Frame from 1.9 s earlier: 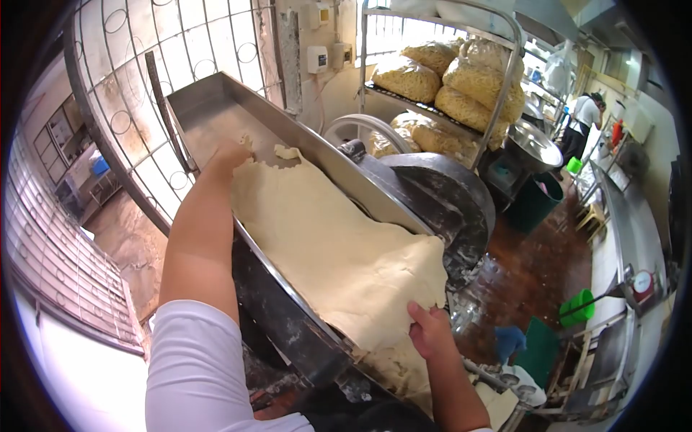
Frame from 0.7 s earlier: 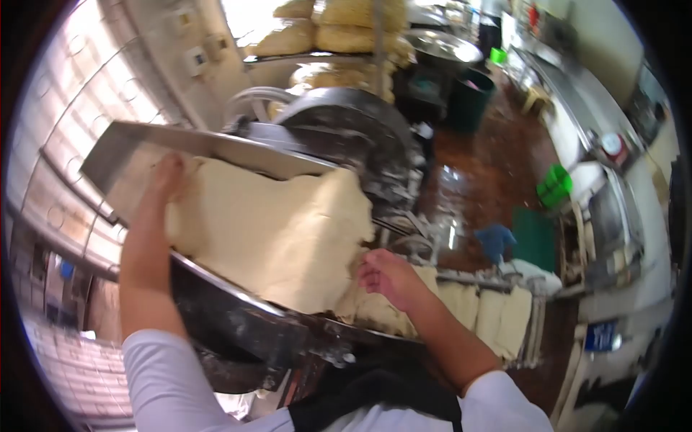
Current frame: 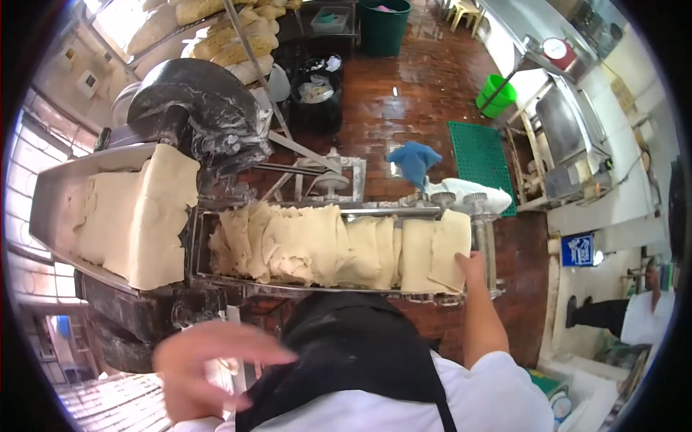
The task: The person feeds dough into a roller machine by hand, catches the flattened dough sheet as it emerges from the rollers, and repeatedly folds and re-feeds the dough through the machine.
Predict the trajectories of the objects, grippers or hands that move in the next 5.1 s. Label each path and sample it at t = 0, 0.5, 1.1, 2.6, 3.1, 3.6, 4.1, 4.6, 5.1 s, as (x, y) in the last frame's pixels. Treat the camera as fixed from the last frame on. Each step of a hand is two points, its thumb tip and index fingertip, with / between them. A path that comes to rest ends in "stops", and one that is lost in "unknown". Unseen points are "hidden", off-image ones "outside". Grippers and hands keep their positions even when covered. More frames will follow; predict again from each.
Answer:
large dough sheet: (135, 221) (135, 221) (135, 221) (102, 217) (104, 218) (65, 226) (96, 200) (104, 205) (106, 218)
small folded dough sheet: (450, 248) (405, 235) (412, 227) (67, 270) (68, 255) hidden hidden hidden hidden
flat dough sheet: (417, 256) (417, 256) (422, 259) (180, 176) (178, 168) hidden hidden hidden hidden
left hand: (246, 404)/(272, 348) (376, 235)/(377, 233) (380, 255)/(379, 244) (133, 295)/(110, 225) (149, 276)/(144, 245) (129, 267)/(135, 240) (88, 200)/(88, 194) (92, 204)/(91, 197) (105, 245)/(107, 239)
right hand: (455, 255)/(462, 254) (399, 244)/(405, 234) (448, 257)/(447, 254) (167, 187)/(160, 195) (156, 198)/(150, 213) (51, 186)/(60, 183) (111, 185)/(124, 175) (194, 151)/(192, 150) (199, 220)/(186, 236)

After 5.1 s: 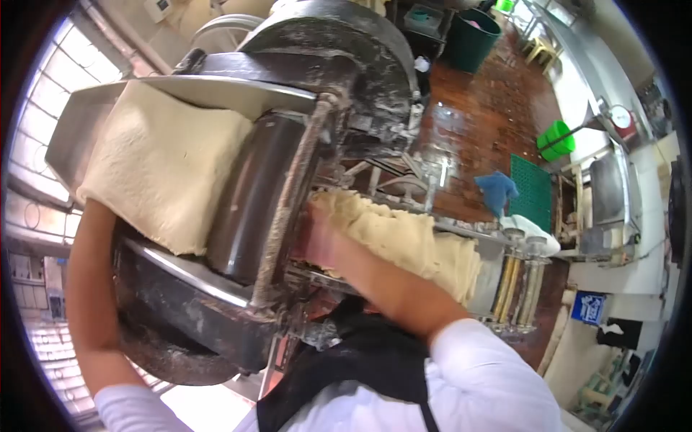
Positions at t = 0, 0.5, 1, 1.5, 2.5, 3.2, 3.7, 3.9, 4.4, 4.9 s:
large dough sheet: (168, 167) (176, 160) (197, 175) (349, 239) (378, 241) (380, 246) (196, 174) (200, 175) (213, 174) (345, 236)
left hand: (163, 205)/(164, 196) (143, 150)/(118, 122) (157, 145)/(135, 143) (166, 147)/(153, 139) unknown
right hand: (307, 201)/(281, 216) (264, 194)/(252, 205) (334, 221)/(330, 218) (400, 239)/(394, 230) (471, 260)/(468, 256) (488, 268)/(497, 259) (302, 187)/(281, 196) (267, 177)/(247, 183) (288, 199)/(275, 200) (367, 226)/(363, 220)

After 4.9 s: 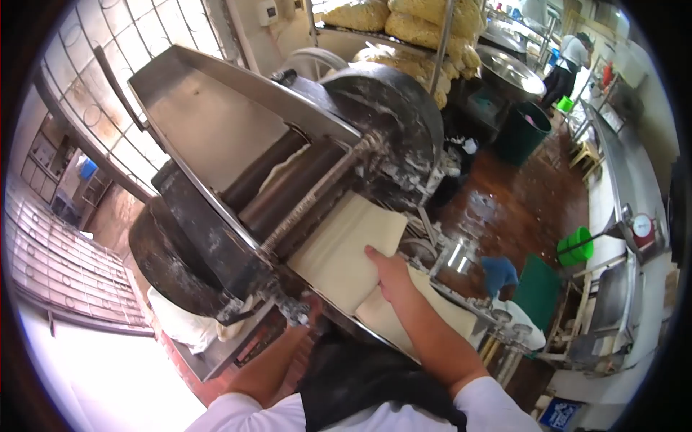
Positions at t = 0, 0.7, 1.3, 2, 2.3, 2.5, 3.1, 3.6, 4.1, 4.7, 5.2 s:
large dough sheet: (348, 248) (496, 344) (431, 326) (479, 343) (473, 355) (472, 356) (478, 348) stops
folded dough piece: hidden (389, 285) (389, 285) (389, 285) (389, 285) (389, 285) (389, 285) (387, 285) (383, 276) (387, 287) (397, 299)
left hand: (319, 303)/(321, 304) (344, 312)/(342, 313) (385, 315)/(382, 321) (389, 310)/(386, 322) (403, 321)/(398, 297) (410, 323)/(400, 287) (406, 321)/(402, 282) (384, 318)/(367, 281) (380, 301)/(378, 274) (365, 284)/(360, 260) (369, 279)/(357, 266)
right hand: (368, 247)/(367, 245) (550, 341)/(544, 328) (465, 342)/(477, 341) (488, 346)/(493, 341) (498, 364)/(506, 359) (496, 363)/(512, 356) (422, 311)/(426, 311) (399, 298)/(402, 292) (382, 278)/(384, 277) (394, 296)/(394, 290) (405, 312)/(403, 303)

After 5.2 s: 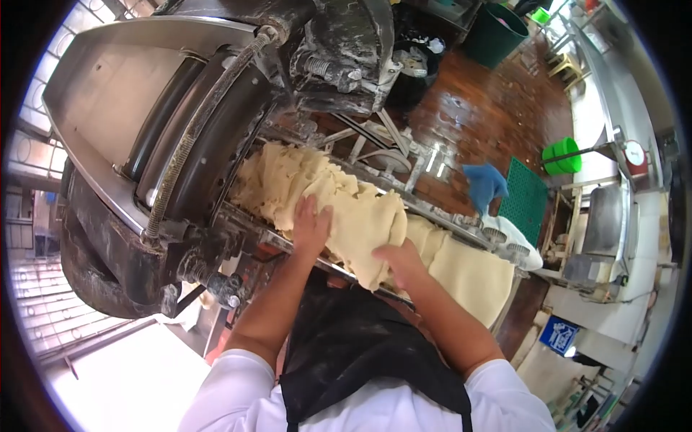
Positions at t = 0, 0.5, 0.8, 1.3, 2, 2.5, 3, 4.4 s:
folded dough piece: (365, 232) (385, 251) (455, 264) (474, 237) (102, 74) stops
ragged dough clump: (281, 184) (281, 184) (281, 184) (281, 184) (281, 184) (281, 184) (300, 183) (291, 202)
left hand: (328, 212)/(313, 197) (346, 235)/(332, 202) (382, 260)/(374, 226) (455, 298)/(448, 236) (84, 88)/(85, 81) unknown
right hand: (377, 252)/(374, 237) (406, 276)/(402, 263) (468, 289)/(464, 265) (520, 281)/(497, 210) (187, 108)/(207, 97) (367, 204)/(375, 191) (298, 220)/(270, 195) (279, 205)/(293, 185)

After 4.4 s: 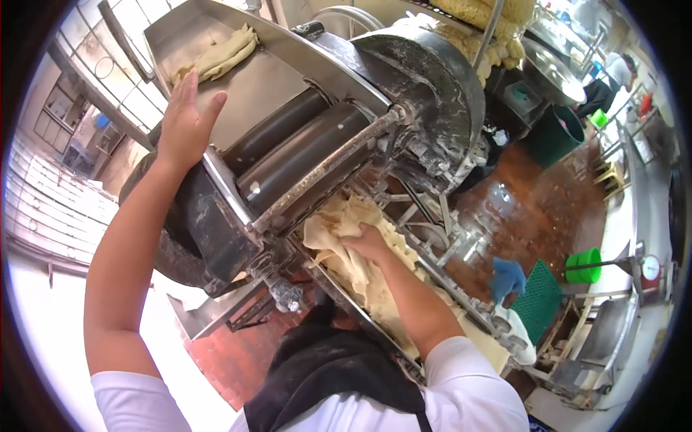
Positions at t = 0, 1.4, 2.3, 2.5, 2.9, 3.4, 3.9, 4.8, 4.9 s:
ragged dough clump: (344, 243) (404, 245) (205, 57) (216, 58) (213, 60) (216, 57) (211, 57) (230, 67) (230, 63)
left hand: (222, 95)/(193, 71) (109, 339)/(186, 313) (213, 66)/(206, 55) (223, 79)/(210, 62) (215, 68)/(213, 66) (223, 73)/(216, 57) (195, 42)/(202, 35) (213, 63)/(203, 61) (214, 55)/(206, 57)
right hand: (341, 243)/(355, 230) (533, 177)/(489, 106) (221, 98)/(221, 69) (234, 89)/(245, 73) (239, 98)/(245, 82) (224, 101)/(223, 72) (211, 101)/(228, 83) (214, 92)/(216, 105) (212, 84)/(213, 99)

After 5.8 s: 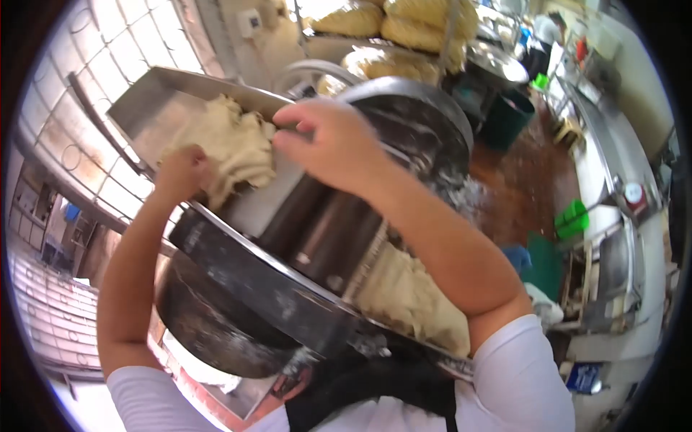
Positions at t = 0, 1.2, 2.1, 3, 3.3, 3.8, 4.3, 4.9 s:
ragged dough clump: (227, 146) (231, 149) (230, 146) (219, 165) (215, 162) (222, 158) (219, 154) (273, 180)
small dough scraps: hidden hidden (407, 284) (218, 114) (221, 121) (215, 127) (221, 132) (280, 158)
left hand: (206, 166)/(203, 164) (222, 151)/(190, 149) (224, 150)/(193, 149) (192, 110)/(198, 106) (208, 131)/(207, 127) (199, 117)/(193, 127) (210, 143)/(207, 149) (252, 163)/(250, 151)
right hand: (286, 145)/(288, 125) (334, 248)/(323, 237) (404, 285)/(403, 269) (215, 124)/(229, 89) (225, 147)/(245, 112) (215, 137)/(229, 116) (242, 178)/(243, 140) (463, 195)/(453, 182)

